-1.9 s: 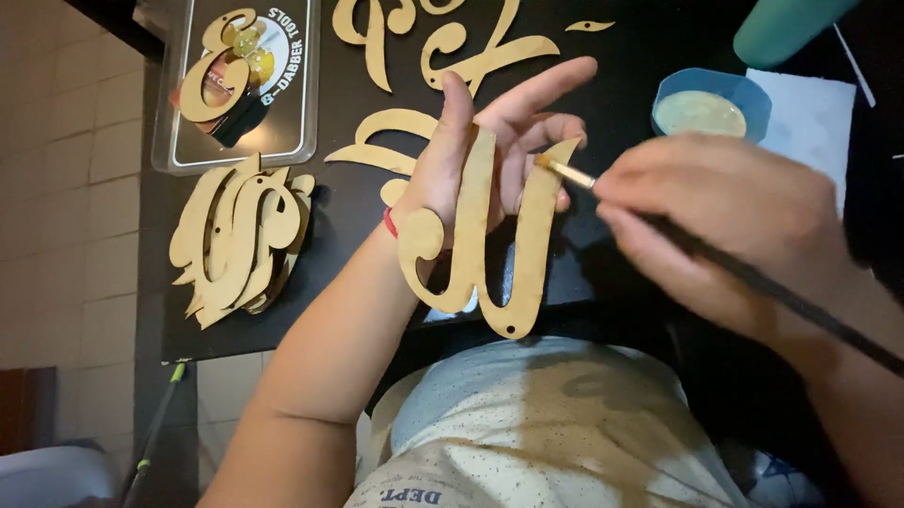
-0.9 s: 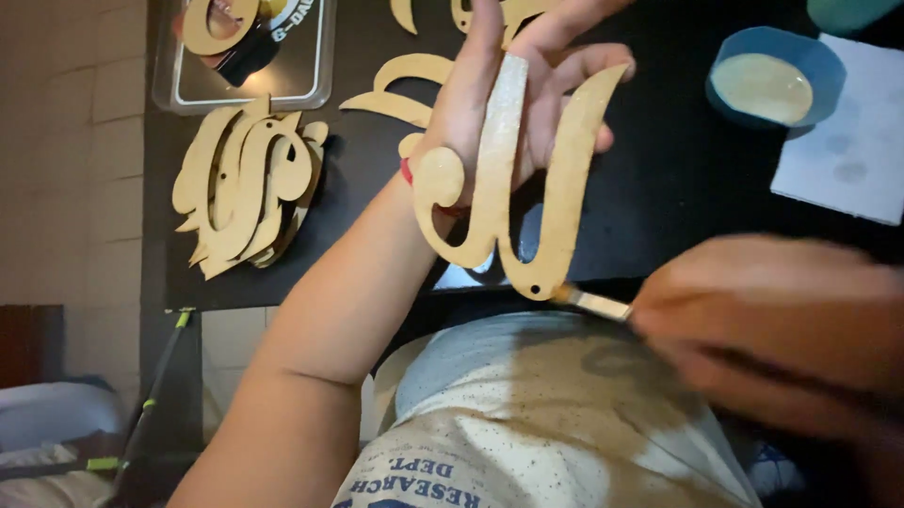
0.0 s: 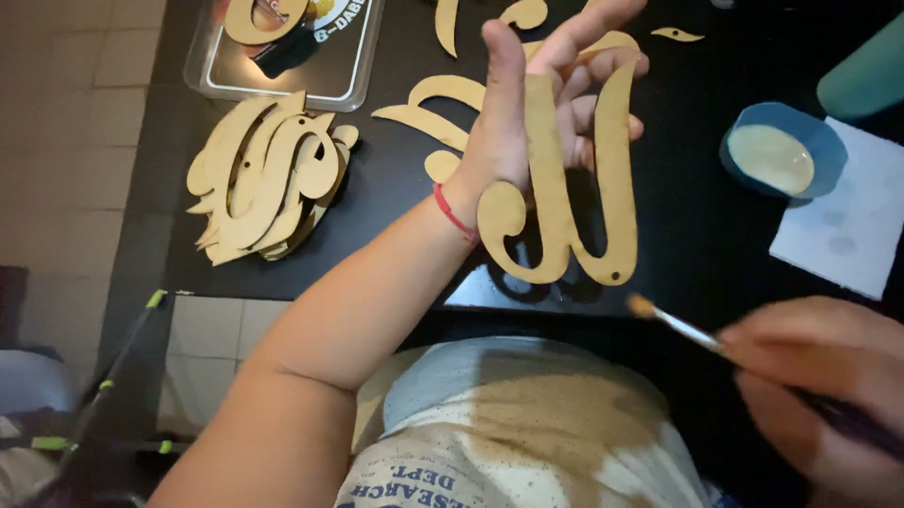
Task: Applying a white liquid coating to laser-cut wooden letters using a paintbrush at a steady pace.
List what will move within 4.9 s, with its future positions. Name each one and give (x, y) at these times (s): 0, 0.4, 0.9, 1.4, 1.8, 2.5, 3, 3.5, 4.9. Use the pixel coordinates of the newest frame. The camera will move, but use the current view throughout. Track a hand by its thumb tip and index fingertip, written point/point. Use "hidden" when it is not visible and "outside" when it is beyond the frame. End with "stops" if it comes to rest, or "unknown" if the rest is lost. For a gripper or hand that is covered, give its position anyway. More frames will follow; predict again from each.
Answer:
black-handled paintbrush: (798, 395) (734, 307) (726, 318) (712, 347) (748, 361) (761, 276) (753, 266) (642, 310) (650, 304)
wooden script letter N: (554, 190) (552, 210) (551, 213) (552, 213) (549, 201) hidden hidden outside outside
left hand: (482, 34)/(633, 8) (531, 30)/(681, 58) (545, 32)/(688, 63) (553, 40)/(691, 65) (517, 29)/(668, 48) outside outside outside outside
right hand: (744, 386)/(717, 345) (629, 262)/(619, 255) (637, 294)/(617, 277) (613, 325)/(597, 309) (725, 367)/(687, 323) (725, 256)/(714, 266) (722, 250)/(715, 250) (652, 312)/(643, 308) (671, 312)/(651, 308)

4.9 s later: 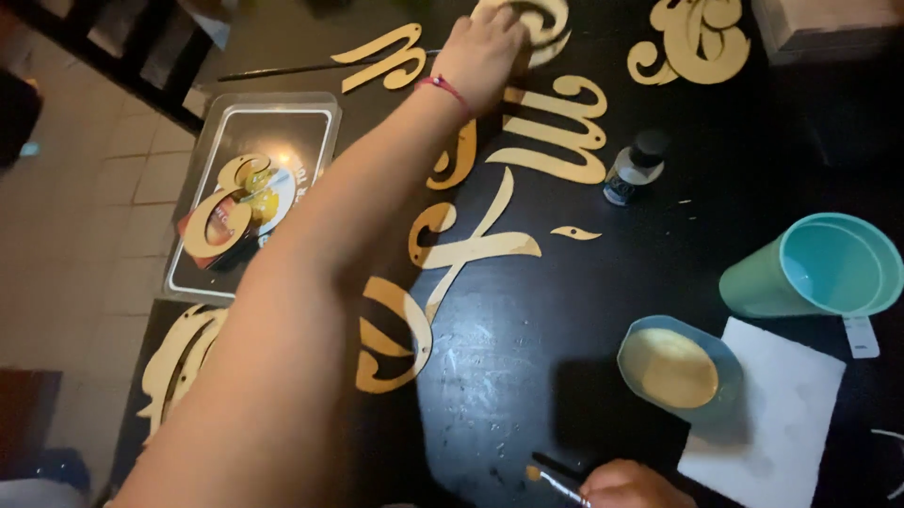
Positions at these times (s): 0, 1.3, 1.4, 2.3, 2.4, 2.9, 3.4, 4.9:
black-handled paintbrush: (576, 495) outside outside outside outside outside outside outside
wooden script letter Q: (534, 28) (507, 358) (496, 340) (510, 472) (504, 494) (481, 492) (423, 276) (217, 148)
left hand: (505, 55)/(520, 41) (439, 441)/(472, 334) (427, 415)/(456, 317) outside (379, 500)/outside (349, 506)/outside (316, 369)/(358, 347) (158, 188)/(154, 163)
right hand: outside/(580, 497) (553, 447)/(586, 461) (525, 441)/(564, 457) (681, 505)/outside outside outside outside/(583, 501) (534, 465)/(534, 465)

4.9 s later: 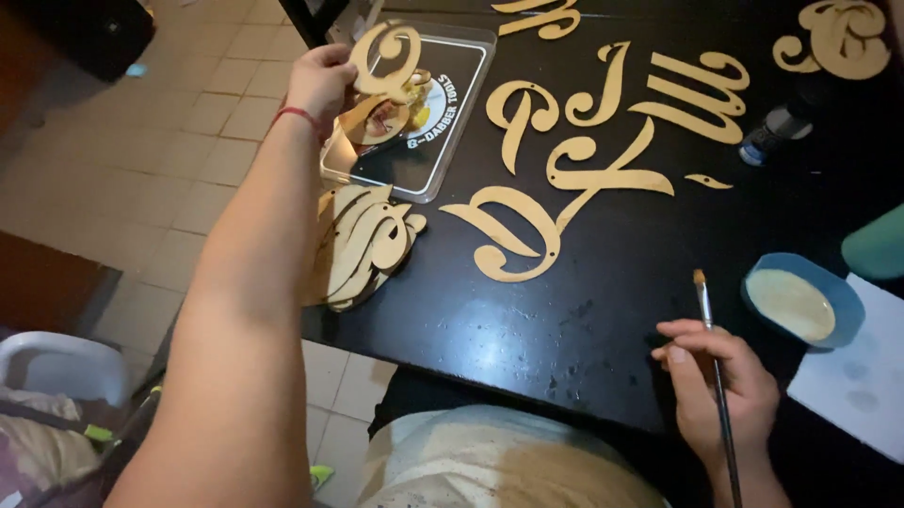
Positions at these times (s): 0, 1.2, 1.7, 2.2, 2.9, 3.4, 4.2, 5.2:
black-handled paintbrush: (720, 395) (731, 387) (724, 380) (729, 373) (834, 400) outside outside outside
wooden script letter Q: (386, 59) (456, 53) (442, 61) (442, 61) (442, 61) hidden hidden hidden
wooden script letter M: (695, 99) (695, 99) (713, 91) (716, 75) (649, 207) (623, 200) (632, 204) (660, 217)
left hand: (355, 69)/(352, 49) (472, 64)/(482, 56) (685, 114)/(679, 109) (701, 93)/(697, 93) (578, 179)/(615, 160) (592, 158)/(580, 186) (605, 175)/(615, 178) (614, 189)/(636, 197)
right hand: (675, 346)/(674, 346) (683, 346)/(676, 343) (678, 347)/(676, 343) (682, 344)/(678, 338) (857, 429)/(772, 368) (903, 318)/outside (868, 322)/(860, 314) (839, 306)/(876, 306)

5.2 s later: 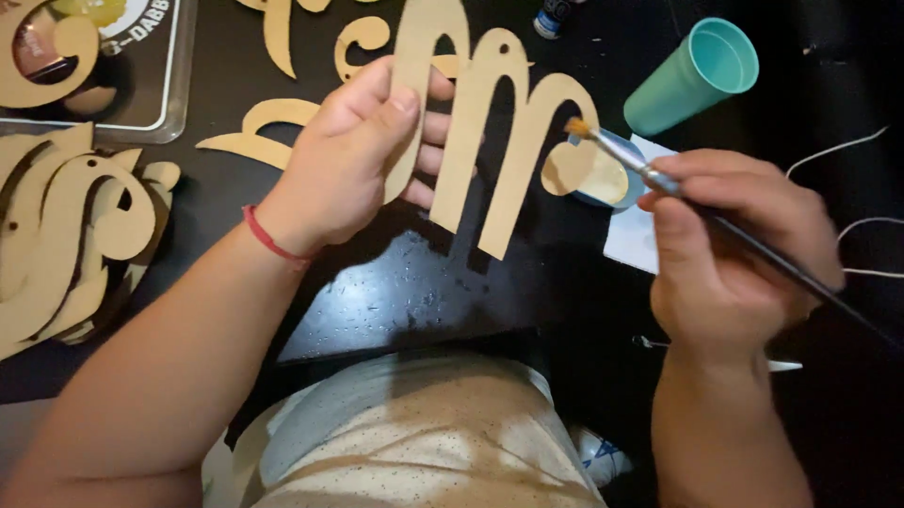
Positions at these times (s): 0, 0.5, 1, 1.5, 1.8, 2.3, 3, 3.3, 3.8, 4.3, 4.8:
black-handled paintbrush: (734, 233) (664, 282) (729, 216) (711, 248) (713, 248) (675, 272) (596, 306) (582, 303) (572, 289) (568, 279) (572, 288)
wooden script letter M: (477, 120) (441, 119) (454, 138) (462, 136) (462, 134) (440, 178) (448, 230) (450, 235) (447, 242) (441, 239) (440, 236)
left hand: (417, 91)/(446, 99) (403, 80)/(446, 78) (412, 96)/(455, 103) (421, 102)/(460, 114) (420, 100)/(460, 112) (425, 125)/(444, 148) (457, 206)/(450, 202) (465, 216)/(443, 211) (466, 219)/(449, 228) (462, 223)/(455, 224) (456, 222)/(456, 223)
right hand: (659, 191)/(687, 183) (585, 215)/(586, 226) (647, 154)/(651, 161) (624, 204)/(631, 208) (637, 218)/(640, 212) (625, 238)/(630, 252) (546, 283)/(551, 296) (539, 279)/(549, 298) (536, 270)/(548, 280) (528, 255)/(538, 272) (532, 272)/(547, 287)

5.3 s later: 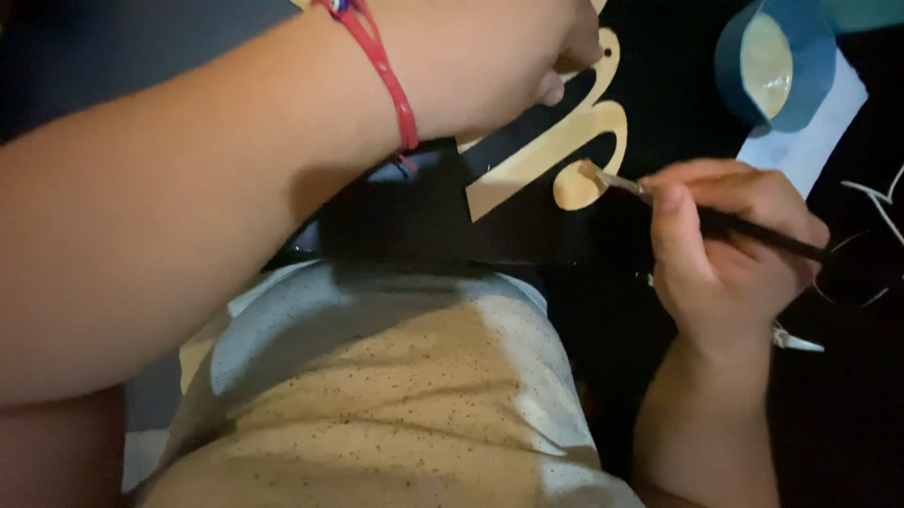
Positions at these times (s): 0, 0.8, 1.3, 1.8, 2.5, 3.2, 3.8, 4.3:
black-handled paintbrush: (720, 220) (730, 241) (707, 248) (693, 269) (730, 243) (747, 238) outside outside
left hand: (533, 90)/(516, 92) (501, 93)/(515, 93) (528, 80)/(514, 91) (515, 80)/(519, 91) (506, 86)/(511, 91) (521, 75)/(510, 86) (555, 80)/(565, 66) (555, 92)/(574, 61)
right hand: (665, 167)/(670, 201) (665, 181)/(665, 208) (648, 188)/(647, 216) (631, 215)/(623, 244) (677, 195)/(680, 219) (691, 180)/(699, 206) outside/(890, 130) outside/(892, 119)

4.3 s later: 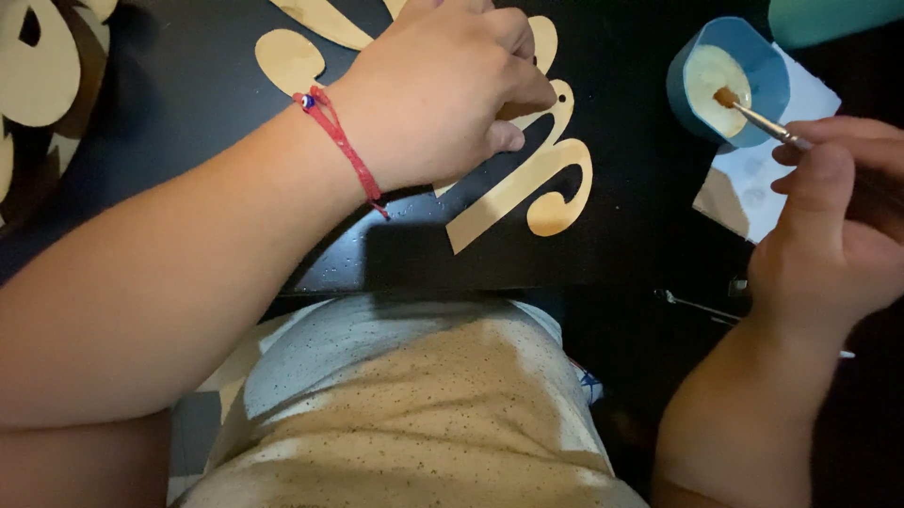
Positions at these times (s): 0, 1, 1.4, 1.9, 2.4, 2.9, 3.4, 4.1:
black-handled paintbrush: (847, 169) (849, 180) (841, 177) (723, 237) (704, 241) (704, 244) (761, 244) (785, 230)
left hand: (516, 140)/(529, 113) (513, 142)/(516, 119) (512, 139)/(530, 109) (512, 138)/(524, 114) (510, 138)/(501, 121) (509, 136)/(495, 123) (471, 107)/(483, 120) (521, 165)/(538, 108)
right hand: (832, 138)/(818, 137) (886, 180)/(839, 172) (882, 165)/(821, 162) (657, 191)/(662, 205) (639, 199)/(642, 212) (639, 201)/(638, 216) (748, 223)/(756, 219) (789, 214)/(760, 201)

